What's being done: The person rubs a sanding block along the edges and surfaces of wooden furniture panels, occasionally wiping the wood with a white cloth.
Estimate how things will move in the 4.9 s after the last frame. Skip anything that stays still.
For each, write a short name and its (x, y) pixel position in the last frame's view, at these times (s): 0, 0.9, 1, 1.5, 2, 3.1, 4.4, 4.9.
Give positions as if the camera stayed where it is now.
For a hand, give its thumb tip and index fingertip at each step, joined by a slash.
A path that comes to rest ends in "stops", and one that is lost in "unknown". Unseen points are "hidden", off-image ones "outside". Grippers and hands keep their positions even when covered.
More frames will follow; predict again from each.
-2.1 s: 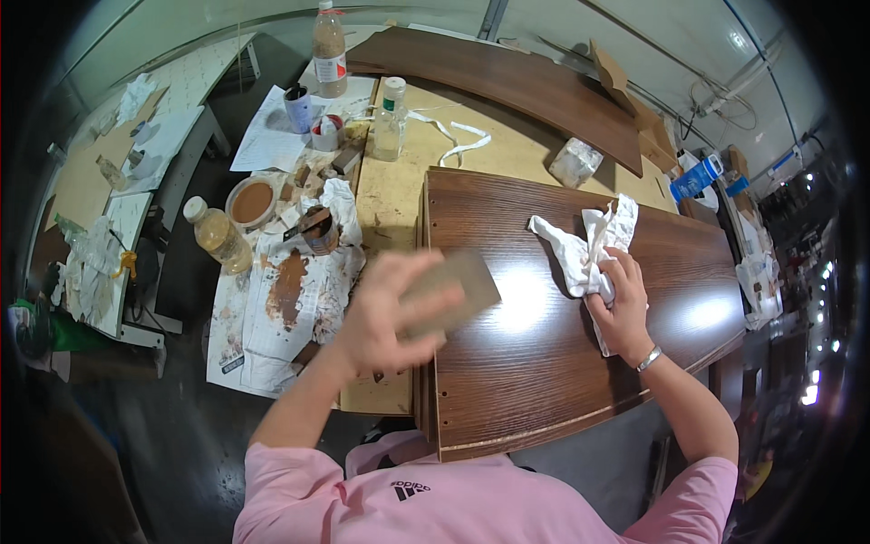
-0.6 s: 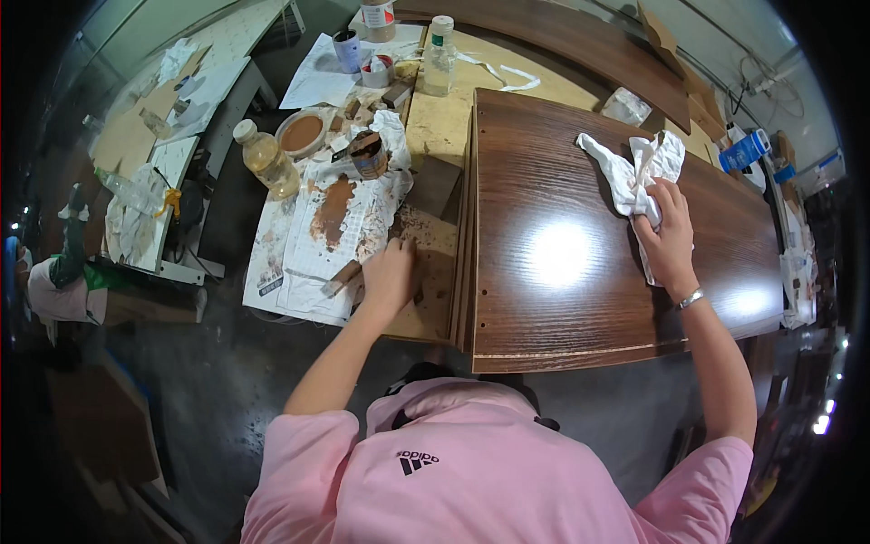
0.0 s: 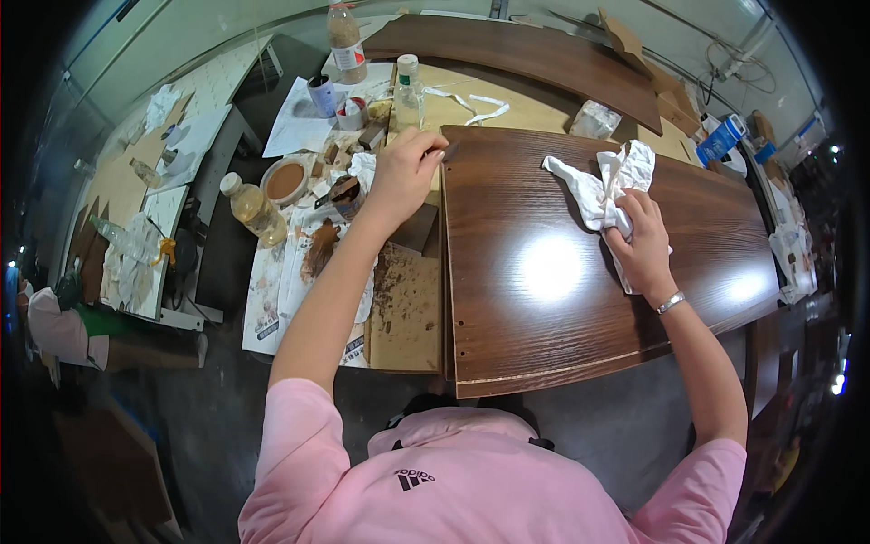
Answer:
white cloth: (606, 188) (605, 189) (608, 190) (605, 191) (569, 307) (563, 287) (667, 172) (643, 177)
thin dark sanding strip: (446, 151) (457, 249) (458, 224) (483, 387) (476, 263) (471, 386) (489, 285) (475, 380)
left hand: (438, 151)/(438, 144) (447, 245)/(450, 239) (450, 224)/(453, 218) (461, 369)/(470, 374) (462, 258)/(469, 253) (445, 381)/(457, 378) (476, 285)/(481, 275) (452, 364)/(461, 367)
right hand: (614, 230)/(618, 207) (611, 226)/(617, 208) (613, 228)/(620, 210) (609, 225)/(616, 207) (555, 398)/(575, 322) (551, 368)/(573, 305) (656, 175)/(663, 160) (637, 206)/(643, 184)

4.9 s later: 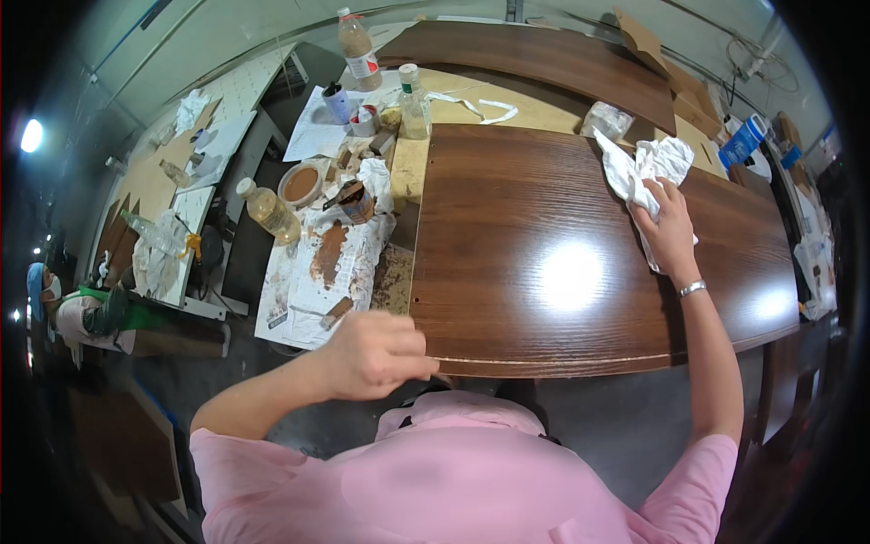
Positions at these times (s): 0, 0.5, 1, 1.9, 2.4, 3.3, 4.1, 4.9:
white cloth: (643, 177) (648, 180) (649, 176) (616, 180) (609, 190) (614, 185) (689, 227) (608, 194)
thin dark sanding strip: (440, 378) (476, 358) (426, 326) hidden hidden hidden (661, 286) (730, 338)
left hand: (419, 361)/(426, 364) (463, 352)/(463, 352) (410, 330)/(420, 322) (521, 355)/(521, 355) (402, 359)/(405, 367) (557, 367)/(558, 371) (658, 309)/(656, 297) (648, 206)/(645, 180)
right hand: (636, 208)/(644, 184) (639, 207)/(649, 187) (639, 198)/(649, 179) (619, 216)/(616, 183) (614, 222)/(608, 191) (614, 220)/(610, 190) (659, 322)/(639, 312) (733, 354)/(734, 359)

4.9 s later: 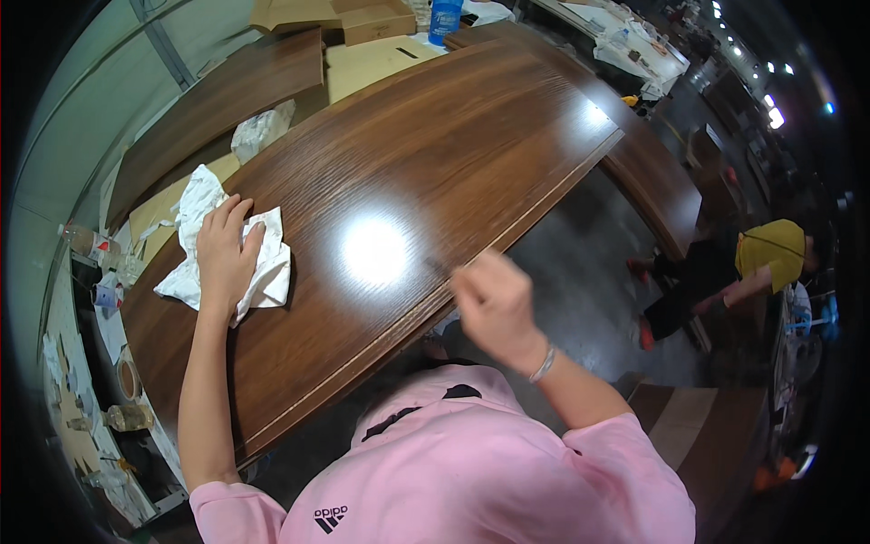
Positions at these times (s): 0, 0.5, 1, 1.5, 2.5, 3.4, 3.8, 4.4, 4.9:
white cloth: (224, 250) (223, 247) (225, 249) (227, 246) (410, 181) (433, 133) (438, 132) (462, 128) (510, 140)
thin dark sanding strip: (440, 271) (566, 182) (515, 222) (353, 368) (574, 79) (504, 72) (535, 93) (578, 94) (521, 75)
glossy dark wood panel with drilled holes: (374, 224) (374, 224) (374, 224) (374, 224) (374, 224) (374, 224) (374, 224) (374, 224) (381, 200)
left hand: (257, 227)/(246, 203) (252, 230)/(243, 206) (251, 229)/(243, 206) (257, 222)/(248, 200) (456, 213)/(441, 165) (470, 171)/(457, 137) (463, 171)/(453, 136) (471, 165)/(479, 120) (506, 75)/(503, 73)
right hand: (464, 282)/(468, 288) (571, 196)/(572, 199) (526, 231)/(522, 229) (391, 371)/(389, 370) (574, 82)/(572, 76) (511, 71)/(509, 66) (546, 95)/(545, 92) (573, 100)/(575, 96) (523, 174)/(528, 155)

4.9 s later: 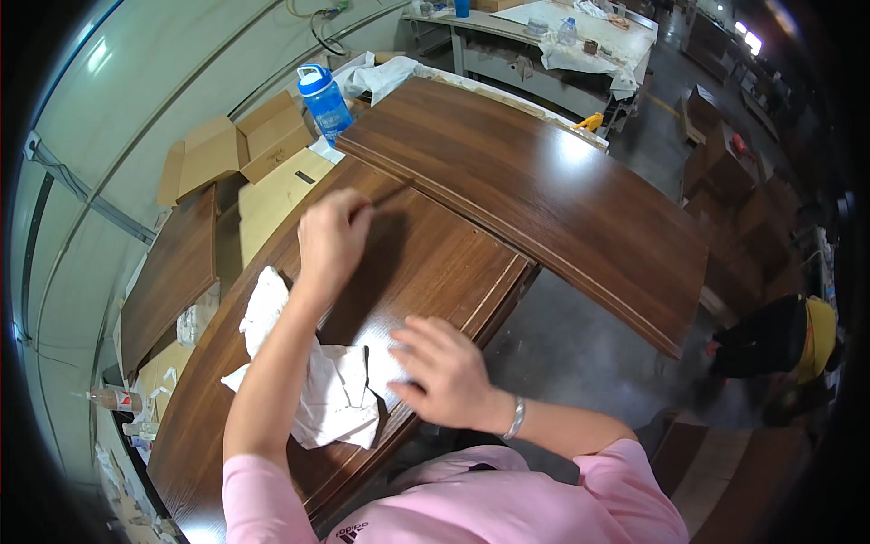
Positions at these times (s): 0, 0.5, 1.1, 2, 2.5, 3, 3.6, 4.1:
white cloth: (313, 381) (313, 381) (313, 381) (440, 438) (559, 406) (582, 391) (553, 332) (356, 456)
thin dark sanding strip: (387, 196) hidden hidden (435, 350) (481, 288) (450, 321) (360, 460) (224, 500)
glossy dark wood panel with drilled holes: (340, 333) (329, 337) (319, 367) stops
left hand: (365, 210)/(363, 206) (421, 210)/(420, 210) (424, 235)/(425, 231) (427, 374)/(430, 372) (469, 303)/(471, 296) (448, 346)/(452, 339) (376, 482)/(374, 480) (230, 505)/(225, 504)
right hand: (393, 379)/(399, 345) (392, 402)/(384, 370) (393, 397)/(385, 369) (453, 477)/(462, 463) (568, 398)/(578, 390) (591, 382)/(601, 376) (569, 314)/(580, 303) (354, 476)/(355, 466)

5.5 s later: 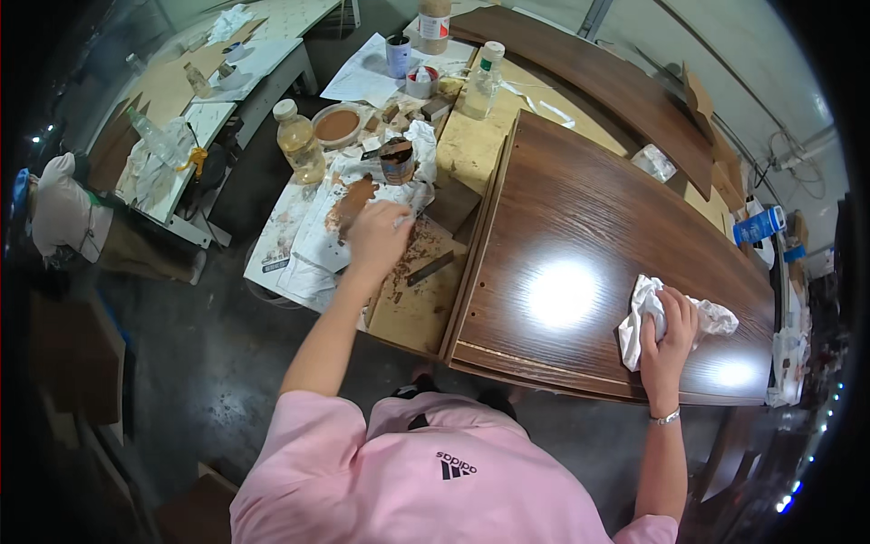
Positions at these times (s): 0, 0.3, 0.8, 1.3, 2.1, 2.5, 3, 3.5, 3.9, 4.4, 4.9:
brown-stained putty scraper: hidden (350, 266) (466, 213) (499, 203) (509, 153) (341, 200) (355, 202) (385, 187) (468, 203) (497, 119) (469, 270)
left hand: (408, 225)/(405, 214) (352, 275)/(346, 259) (455, 218)/(461, 193) (482, 213)/(499, 194) (496, 168)/(509, 150) (345, 211)/(341, 197) (356, 210)/(354, 202) (372, 188)/(378, 175) (455, 219)/(467, 189) (494, 128)/(506, 107) (439, 283)/(467, 264)
right hand: (651, 321)/(660, 298) (650, 319)/(659, 298) (647, 326)/(656, 300) (647, 334)/(657, 308) (643, 337)/(654, 312) (653, 335)/(659, 309) (654, 336)/(661, 308) (653, 337)/(661, 309) (646, 338)/(657, 310) stops

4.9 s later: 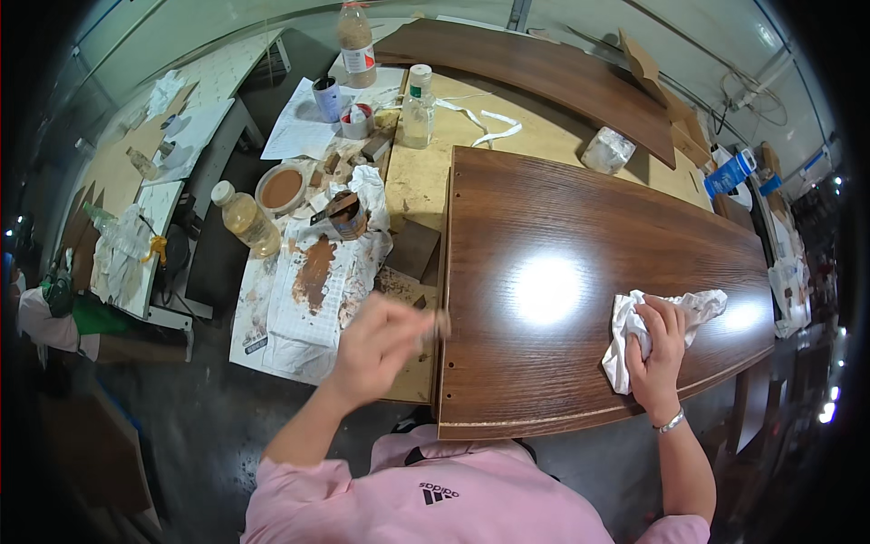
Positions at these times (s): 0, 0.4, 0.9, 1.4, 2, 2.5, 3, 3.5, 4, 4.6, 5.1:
white cloth: (650, 329) (646, 324) (584, 344) (538, 391) (465, 168) (466, 190) (473, 230) (416, 155) (440, 400) (430, 437) (457, 299)
brown-stained putty scraper: (435, 328) (441, 316) (432, 370) (610, 329) (614, 318) (617, 317) (617, 320) (610, 311) (615, 316) stops
left hand: (409, 346)/(430, 325) (421, 334)/(438, 307) (421, 387)/(415, 350) (546, 355)/(538, 349) (470, 192)/(474, 167) (446, 225)/(453, 198) (507, 232)/(502, 205) (436, 136)/(423, 110) (450, 396)/(445, 382) (430, 441)/(431, 425) (464, 290)/(458, 268)
right hand: (633, 340)/(640, 311) (634, 328)/(639, 304) (572, 347)/(564, 322) (602, 362)/(590, 318) (603, 328)/(606, 323) (605, 328)/(609, 323) (604, 330)/(608, 324) (598, 322)/(605, 320) (604, 329)/(608, 322) stops

